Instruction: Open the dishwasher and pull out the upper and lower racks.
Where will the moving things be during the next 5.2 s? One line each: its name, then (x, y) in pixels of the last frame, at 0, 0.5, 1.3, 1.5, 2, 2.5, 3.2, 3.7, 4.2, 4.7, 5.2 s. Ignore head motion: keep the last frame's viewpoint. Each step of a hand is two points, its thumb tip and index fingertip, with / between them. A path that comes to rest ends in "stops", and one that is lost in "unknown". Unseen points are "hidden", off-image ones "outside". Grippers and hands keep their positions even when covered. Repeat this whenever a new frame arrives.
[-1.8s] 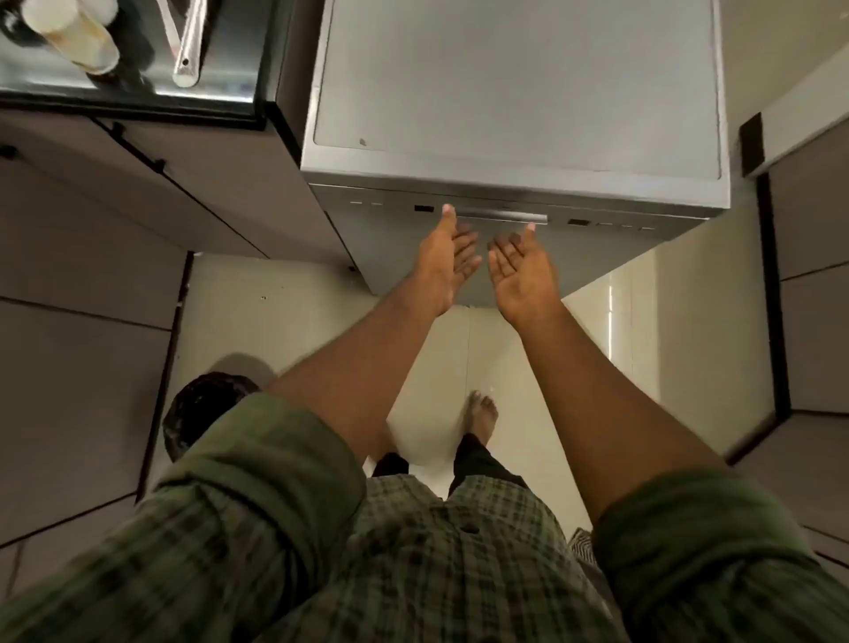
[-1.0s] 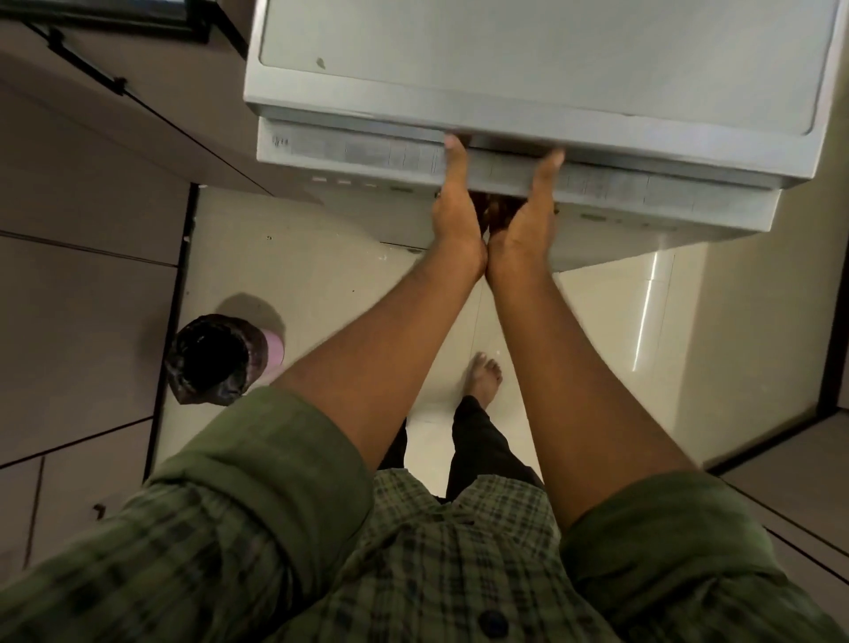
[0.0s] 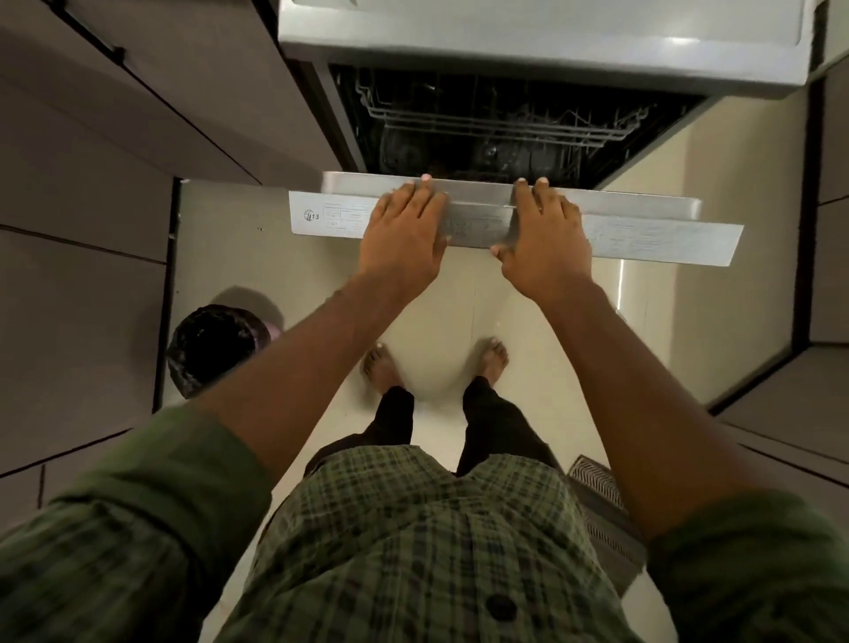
silver dishwasher door: (512, 219) (478, 286) (470, 301) (469, 307) (470, 309) (463, 313) stops
lower wire dishwasher rack: (478, 156) (478, 156) (478, 156) (478, 156) (478, 156) (478, 156) (478, 156) (477, 159) (478, 179) (476, 237) (471, 245)
left hand: (444, 234)/(438, 192) (428, 360)/(430, 323) (420, 443)/(424, 407) (418, 442)/(423, 407) (413, 433)/(423, 406) (418, 390)/(425, 355) (441, 238)/(444, 191) (459, 227)/(461, 178) (461, 274)/(464, 227) (451, 346)/(457, 304) (450, 324)/(453, 285)
right hand: (497, 246)/(527, 181) (487, 355)/(494, 323) (462, 432)/(462, 426) (456, 431)/(457, 424) (450, 427)/(455, 411) (455, 371)/(460, 347) (475, 219)/(483, 176) (476, 222)/(487, 170) (466, 277)/(482, 227) (468, 346)/(476, 307) (473, 330)/(480, 290)

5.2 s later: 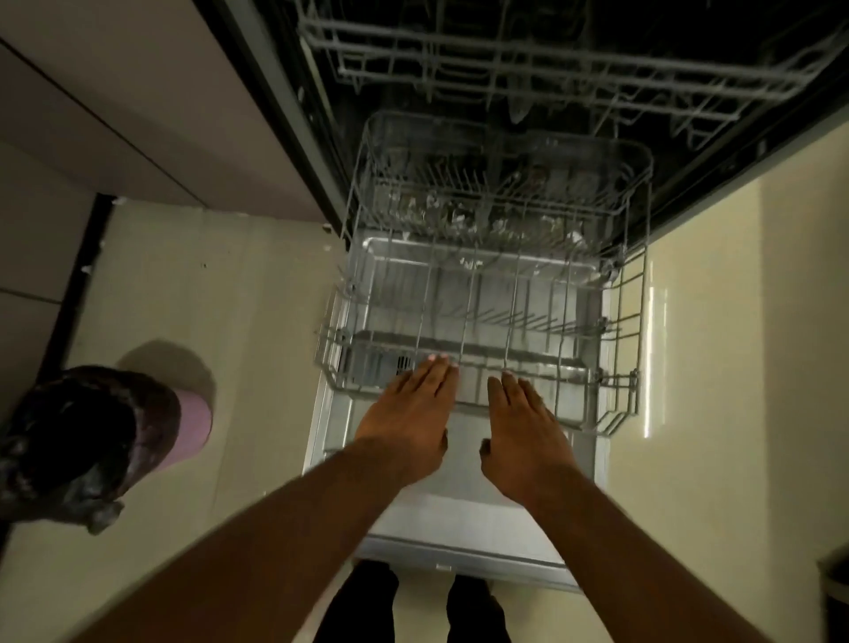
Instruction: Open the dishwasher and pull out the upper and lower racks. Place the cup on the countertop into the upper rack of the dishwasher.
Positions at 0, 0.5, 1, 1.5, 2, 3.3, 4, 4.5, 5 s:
upper wire dishwasher rack: (557, 53) (557, 53) (542, 42) (534, 125) (523, 218) (532, 242) stops
left hand: (445, 423)/(453, 353) (455, 113)/outside (432, 186)/(438, 51) (415, 363)/(410, 237) (388, 564)/(382, 429) outside unknown
right hand: (485, 436)/(499, 365) (550, 110)/outside (537, 191)/(582, 57) (536, 369)/(568, 249) (524, 580)/(547, 445) outside unknown

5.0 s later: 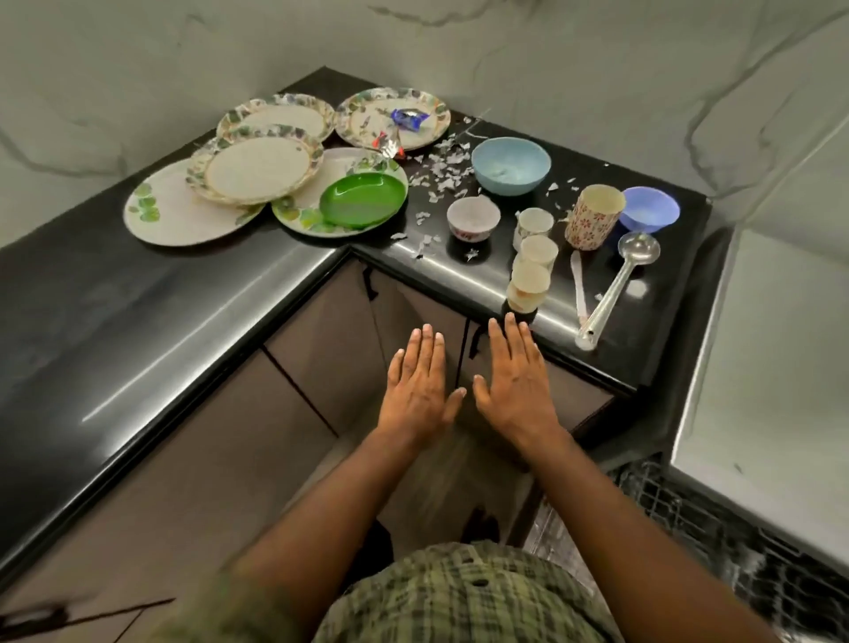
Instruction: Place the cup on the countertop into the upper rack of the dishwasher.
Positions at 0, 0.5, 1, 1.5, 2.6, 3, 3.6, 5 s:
small cup with yellow pattern: (528, 285) (528, 285) (531, 283) (525, 277) (508, 257) (524, 268) (621, 368) outside
left hand: (462, 386)/(434, 333) (522, 311)/(506, 261) (528, 304)/(525, 270) (522, 296)/(523, 262) (510, 277)/(509, 237) (523, 282)/(528, 236) (608, 374)/(638, 332) (618, 626)/(673, 624)
right hand: (477, 376)/(499, 319) (529, 313)/(557, 263) (532, 306)/(549, 269) (533, 297)/(547, 269) (538, 270)/(538, 257) (547, 274)/(540, 267) (630, 390)/(613, 373) outside

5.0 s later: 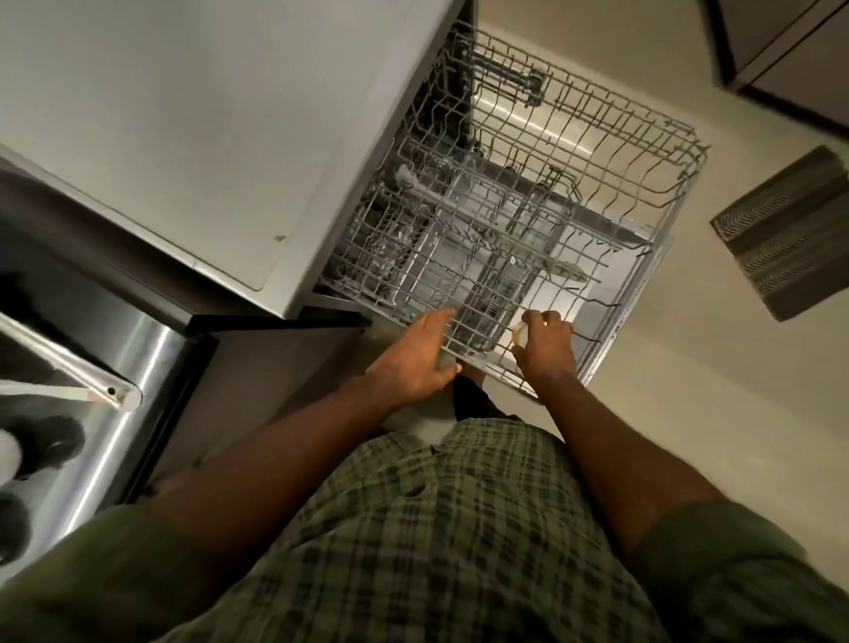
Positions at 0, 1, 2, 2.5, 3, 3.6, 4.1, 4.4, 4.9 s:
small white patterned cup: outside outside outside outside outside (298, 300) (501, 304) (488, 320) (484, 312)
left hand: (457, 368)/(452, 306) (431, 336)/(408, 274) outside outside (1, 468)/outside (314, 344)/(262, 279) (440, 334)/(428, 273) (438, 343)/(426, 282) (421, 349)/(405, 292)
right hand: (517, 348)/(527, 318) (448, 315)/(456, 256) outside outside (42, 412)/(46, 405) (319, 277)/(288, 288) (500, 302)/(509, 287) (481, 342)/(481, 298) (487, 328)/(477, 288)

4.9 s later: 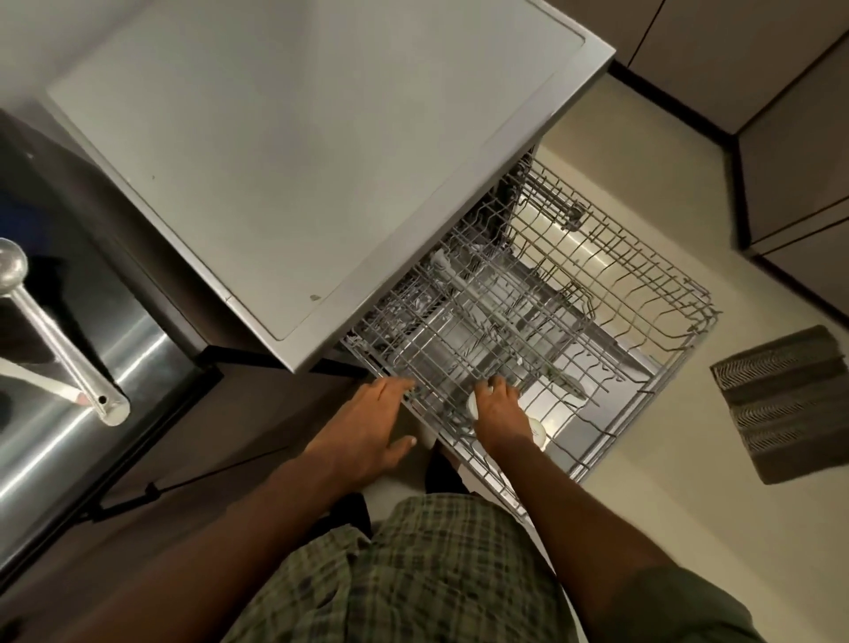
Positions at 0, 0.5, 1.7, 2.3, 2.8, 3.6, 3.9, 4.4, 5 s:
small white patterned cup: (482, 406) hidden hidden (464, 410) stops
small white floral cup: outside outside outside outside (26, 427) (435, 378) (469, 365) (449, 364) (443, 367)
left hand: (415, 434)/(414, 373) (408, 418)/(400, 357) outside outside outside (407, 422)/(406, 331) (414, 422)/(429, 362) (391, 428)/(401, 370) (385, 428)/(389, 367)
right hand: (481, 422)/(481, 380) (442, 395)/(451, 356) outside outside/(5, 420) (69, 392)/(59, 407) (456, 377)/(433, 366) (478, 371)/(482, 362) (450, 384)/(440, 348) (437, 385)/(437, 339)

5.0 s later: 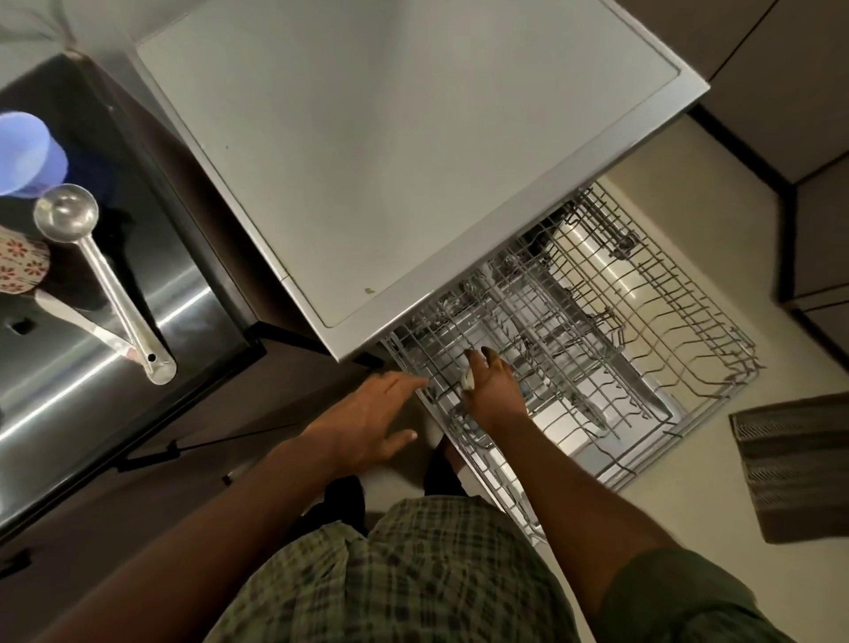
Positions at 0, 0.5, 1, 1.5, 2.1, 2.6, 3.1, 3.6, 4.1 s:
small pale pink bowl: outside outside outside outside outside outside outside (50, 343) (385, 336)
left hand: (417, 432)/(429, 373) (415, 420)/(418, 365) (160, 383)/(153, 349) outside outside outside outside (74, 396)/outside (389, 408)/(346, 278)
right hand: (466, 395)/(471, 349) (455, 364)/(452, 341) (167, 345)/(181, 331) outside outside outside outside (77, 346)/(89, 308) (425, 339)/(372, 323)

